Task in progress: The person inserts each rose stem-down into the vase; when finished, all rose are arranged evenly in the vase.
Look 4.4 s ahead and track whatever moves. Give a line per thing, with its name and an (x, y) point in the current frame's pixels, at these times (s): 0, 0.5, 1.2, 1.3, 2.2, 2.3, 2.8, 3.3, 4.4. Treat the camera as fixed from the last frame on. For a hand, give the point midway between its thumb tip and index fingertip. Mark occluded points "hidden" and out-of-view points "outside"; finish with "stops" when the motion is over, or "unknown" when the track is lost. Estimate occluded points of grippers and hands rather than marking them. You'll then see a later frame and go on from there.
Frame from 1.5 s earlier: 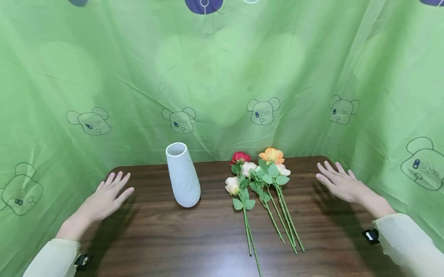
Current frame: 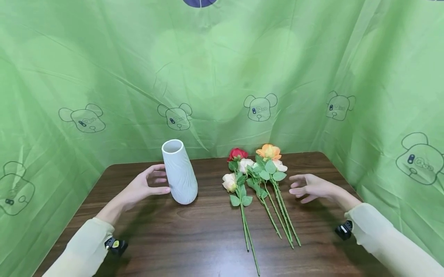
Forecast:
peach rose: (280, 166) (280, 166) (280, 166) (280, 166) (281, 166) (279, 162) (266, 150) (263, 128) (214, 98)
left hand: (165, 179) (170, 177) stops
right hand: (291, 185) (283, 190) (278, 189) (279, 189) (281, 190) (281, 190) (279, 183) (272, 171) (218, 147)

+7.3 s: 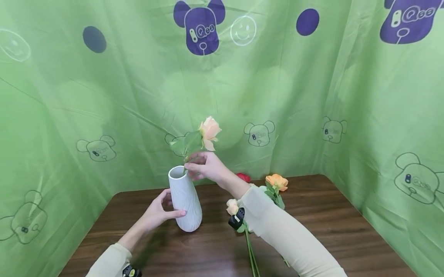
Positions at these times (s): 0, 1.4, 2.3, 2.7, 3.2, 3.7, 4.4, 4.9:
peach rose: (210, 130) (198, 154) stops
right hand: (184, 165) (185, 175) (209, 166) (249, 168) (281, 200) (285, 214) stops

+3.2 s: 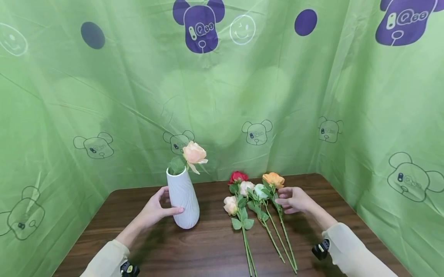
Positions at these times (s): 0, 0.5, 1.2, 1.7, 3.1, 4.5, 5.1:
orange rose: (273, 180) (273, 180) (274, 180) (274, 180) (256, 138) (216, 94) (235, 66)
right hand: (277, 198) (281, 211) (280, 213) (280, 209) (266, 178) (216, 154) (210, 127)

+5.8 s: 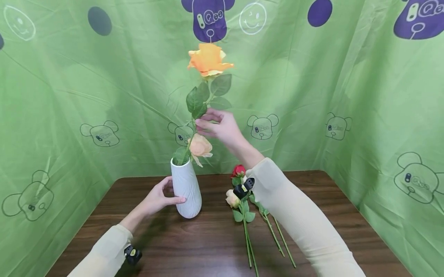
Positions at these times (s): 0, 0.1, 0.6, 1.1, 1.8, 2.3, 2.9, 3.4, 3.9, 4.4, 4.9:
orange rose: (209, 60) (202, 61) (178, 74) (170, 83) (181, 126) (174, 132) stops
right hand: (199, 115) (196, 116) (182, 126) (180, 133) (181, 143) (184, 123) (201, 118) (239, 135) (271, 175) (274, 208) (272, 211)

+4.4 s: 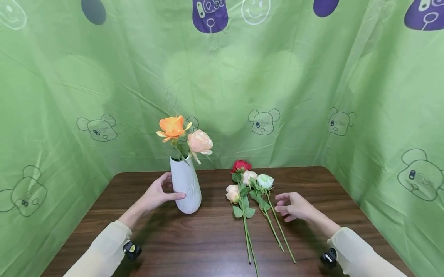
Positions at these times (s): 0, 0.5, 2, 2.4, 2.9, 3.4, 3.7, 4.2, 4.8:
pale green rose: (265, 182) (265, 182) (266, 182) (264, 180) (261, 168) (250, 149) (241, 137) (237, 113) (228, 91)
right hand: (275, 206) (273, 208) (271, 209) (273, 205) (271, 194) (264, 177) (256, 167) (244, 153) (224, 141)

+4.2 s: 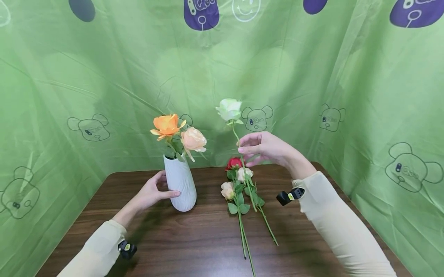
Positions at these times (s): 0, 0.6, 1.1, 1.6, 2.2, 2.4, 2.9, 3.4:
pale green rose: (230, 110) (220, 89) (209, 69) (216, 62) (194, 72) (194, 89) (158, 98) (149, 110)
right hand: (237, 149) (217, 138) (193, 122) (185, 110) (178, 119) (175, 128) (164, 137) (159, 145)

